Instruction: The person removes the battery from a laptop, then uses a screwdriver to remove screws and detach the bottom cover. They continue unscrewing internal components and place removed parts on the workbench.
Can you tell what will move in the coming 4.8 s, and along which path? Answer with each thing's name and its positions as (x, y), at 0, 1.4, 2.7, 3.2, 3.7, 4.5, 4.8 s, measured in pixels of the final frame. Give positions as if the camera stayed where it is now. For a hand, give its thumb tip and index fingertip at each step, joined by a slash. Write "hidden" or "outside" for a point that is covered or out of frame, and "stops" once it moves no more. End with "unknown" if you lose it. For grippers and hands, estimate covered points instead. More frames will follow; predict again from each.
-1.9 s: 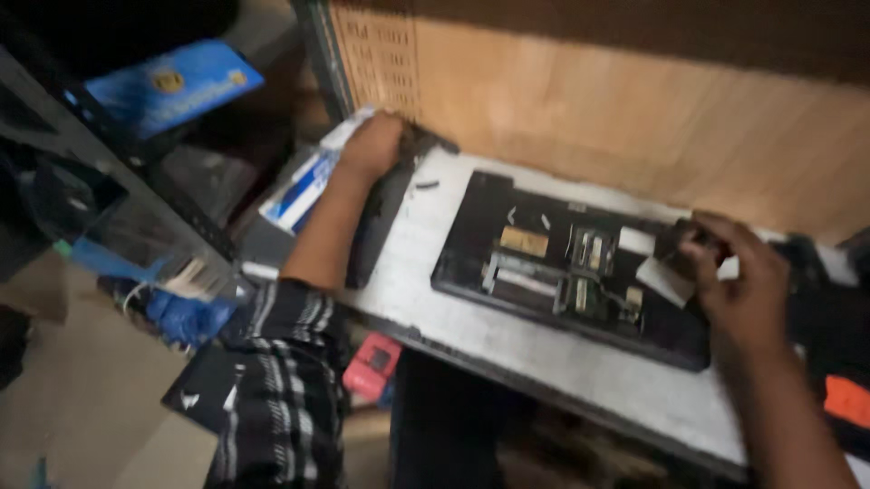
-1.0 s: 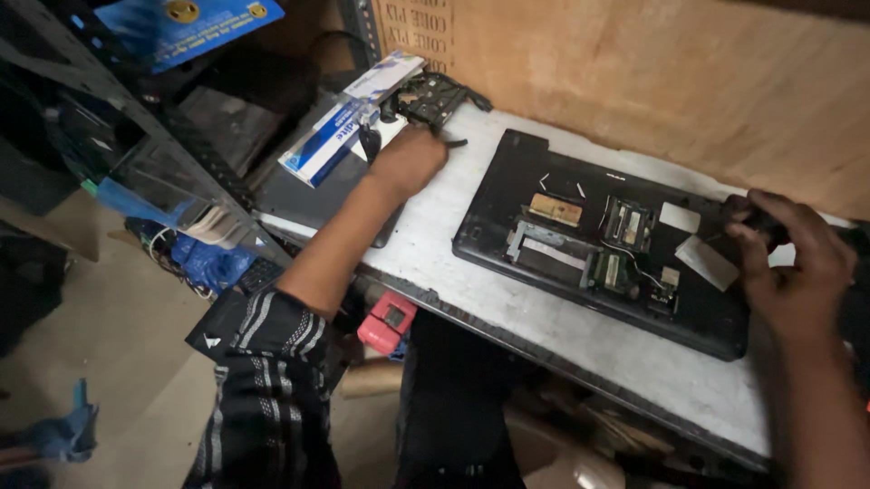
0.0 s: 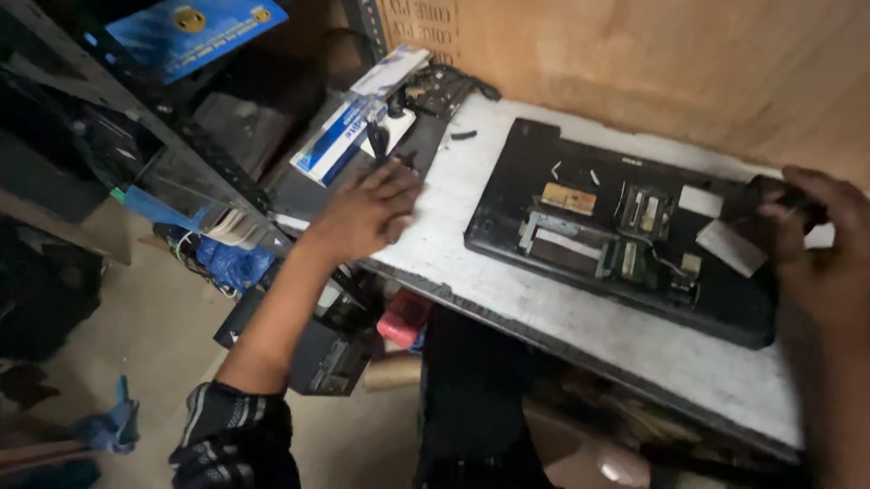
dark-handled screwdriver: (769, 206) (805, 208) (518, 197) (511, 210) stops
left hand: (411, 214)/(425, 182) (439, 263)/(443, 254) (400, 235)/(413, 215) (417, 226)/(430, 209) (515, 226)/(518, 206) (510, 230)/(517, 203) (508, 228)/(513, 202)
right hand: (771, 200)/(788, 176) (800, 202)/(862, 173) (495, 217)/(506, 169) (492, 224)/(493, 179) (502, 215)/(510, 174) (507, 208)/(504, 173) (508, 206)/(510, 170)

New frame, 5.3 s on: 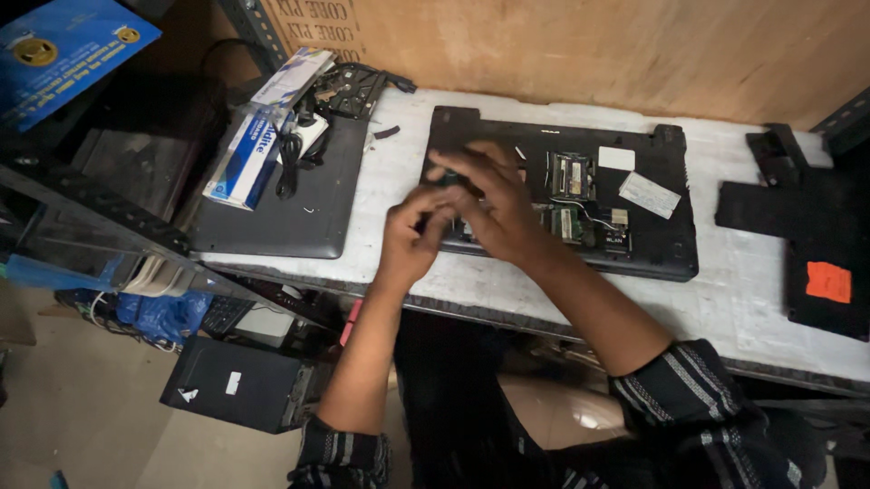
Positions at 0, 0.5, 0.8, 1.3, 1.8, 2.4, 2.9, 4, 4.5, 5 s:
dark-handled screwdriver: (449, 185) (450, 184) (469, 177) (493, 160) (471, 170) (447, 190) (443, 189) (408, 189) (404, 183) (407, 180)
left hand: (451, 212)/(452, 193) (445, 210)/(429, 188) (430, 210)/(435, 192) (429, 214)/(430, 201) (379, 258)/(382, 240) (390, 252)/(388, 234) (370, 247)/(373, 237) (354, 251)/(362, 240) (396, 227)/(405, 196) (415, 213)/(420, 186)
right hand: (448, 195)/(437, 158) (444, 197)/(440, 149) (459, 179)/(467, 130) (501, 148)/(529, 99) (475, 164)/(493, 115) (442, 199)/(446, 154) (430, 202)/(434, 154) (393, 198)/(386, 165) (399, 184)/(385, 152) (408, 191)/(387, 153)

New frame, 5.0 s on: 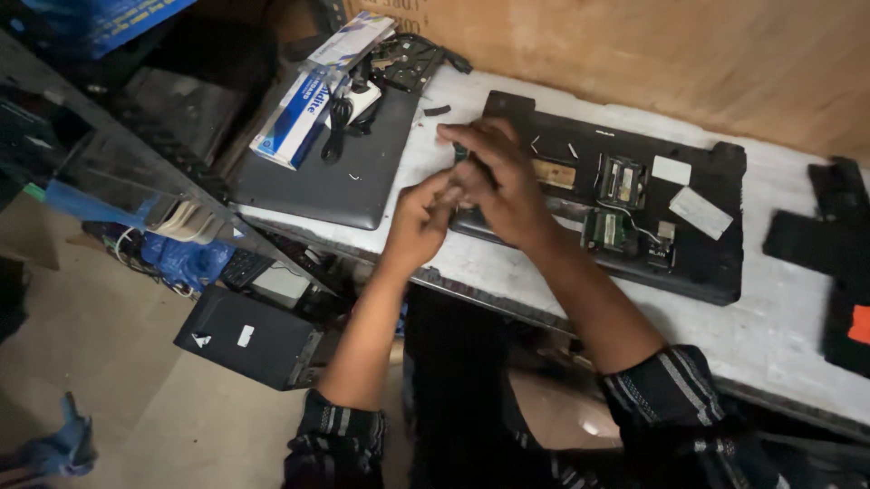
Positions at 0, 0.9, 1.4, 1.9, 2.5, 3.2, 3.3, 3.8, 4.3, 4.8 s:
dark-handled screwdriver: (459, 163) (463, 164) (473, 154) (518, 136) (476, 154) (554, 111) (586, 102) (606, 99) (651, 111) (622, 112)
left hand: (458, 197)/(468, 171) (455, 198)/(453, 172) (431, 189)/(431, 169) (456, 226)/(457, 208) (453, 229)/(449, 192) (424, 217)/(430, 209) (414, 222)/(418, 215) (412, 221)/(408, 208) (410, 222)/(407, 211) (458, 147)/(459, 134)
right hand: (461, 174)/(449, 133) (454, 175)/(451, 129) (464, 161)/(467, 113) (508, 126)/(528, 77) (466, 162)/(472, 113) (549, 101)/(577, 53) (582, 85)/(614, 34) (603, 89)/(622, 48) (641, 112)/(658, 72) (622, 112)/(631, 72)

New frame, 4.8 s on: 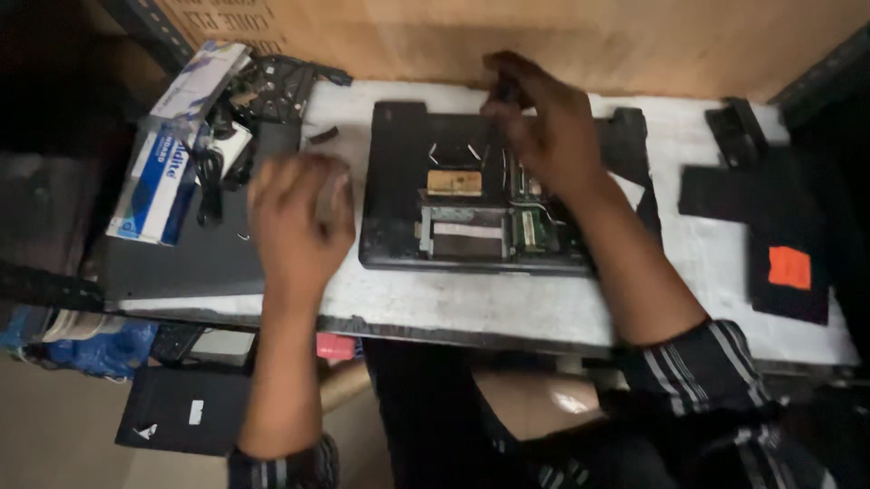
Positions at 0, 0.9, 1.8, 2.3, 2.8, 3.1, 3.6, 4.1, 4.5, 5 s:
dark-handled screwdriver: (504, 106) (525, 122) (388, 165) (403, 164) stops
left hand: (339, 182)/(336, 168) (312, 102)/(321, 95) (336, 113)/(345, 97) (407, 184)/(419, 177) (415, 183)/(413, 155) (404, 197)/(419, 170) (405, 188)/(411, 163) (405, 194)/(422, 159) (402, 190)/(414, 166) (414, 185)/(414, 148)
right hand: (505, 105)/(500, 63) (508, 147)/(528, 80) (375, 189)/(366, 142) (402, 156)/(383, 129) (400, 177)/(388, 133) (391, 173)/(374, 145) (389, 180)/(381, 134) (396, 160)/(384, 124) (396, 159)/(378, 125) (383, 185)/(384, 129)

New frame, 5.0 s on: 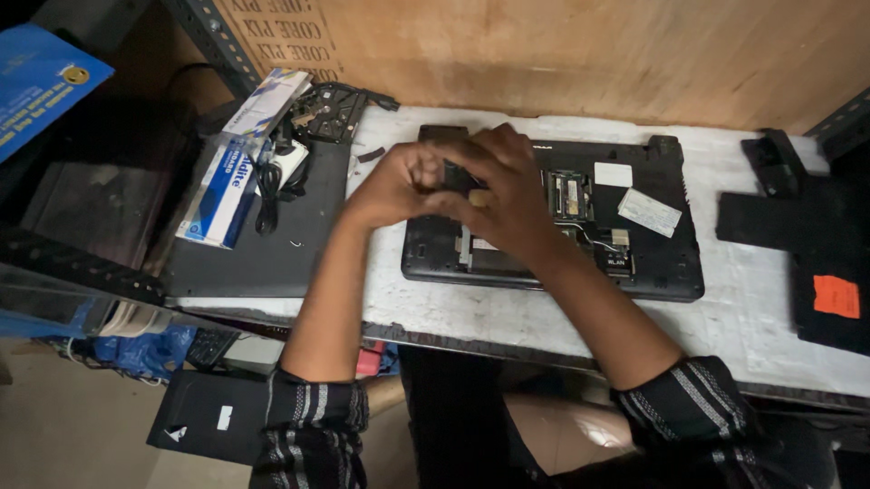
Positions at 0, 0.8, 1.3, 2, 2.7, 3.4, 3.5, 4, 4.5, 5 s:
dark-handled screwdriver: (454, 179) (492, 158) (438, 173) (420, 172) (409, 186) (422, 166) (419, 161) (418, 168) (429, 161) (427, 164)
left hand: (455, 204)/(456, 169) (432, 228)/(428, 223) (423, 208)/(425, 189) (417, 189)/(430, 164) (418, 204)/(428, 177) (427, 200)/(420, 181) (434, 206)/(426, 181) (426, 197)/(429, 166) (431, 188)/(415, 178) (429, 201)/(424, 173)
right hand: (434, 199)/(438, 148) (491, 143)/(511, 88) (424, 185)/(430, 136) (398, 176)/(400, 134) (395, 203)/(389, 163) (419, 160)/(403, 133) (414, 173)/(407, 137) (408, 173)/(407, 144) (414, 178)/(408, 134) (414, 180)/(409, 142)

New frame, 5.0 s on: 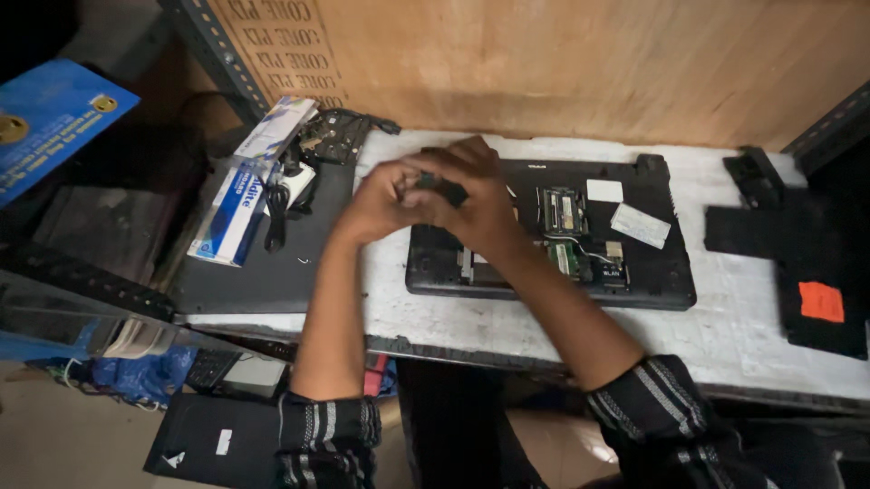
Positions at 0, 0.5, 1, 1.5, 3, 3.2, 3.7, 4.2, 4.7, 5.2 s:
dark-handled screwdriver: (430, 183) (423, 180) (442, 172) (471, 158) (694, 122) (737, 168) (730, 210) (716, 234) (720, 226) (713, 226)
left hand: (430, 219)/(426, 192) (421, 223)/(422, 193) (420, 237)/(420, 231) (399, 274)/(406, 259) (358, 278)/(350, 273) (393, 262)/(390, 243) (615, 230)/(640, 202) (598, 229)/(618, 209) (667, 243)/(685, 214) (689, 247)/(700, 231)
right hand: (418, 198)/(413, 162) (421, 188)/(414, 147) (441, 165)/(446, 123) (463, 151)/(477, 114) (678, 118)/(724, 77) (720, 163)/(759, 117) (706, 207)/(740, 163) (683, 236)/(724, 196) (715, 224)/(734, 195) (721, 230)/(723, 198)

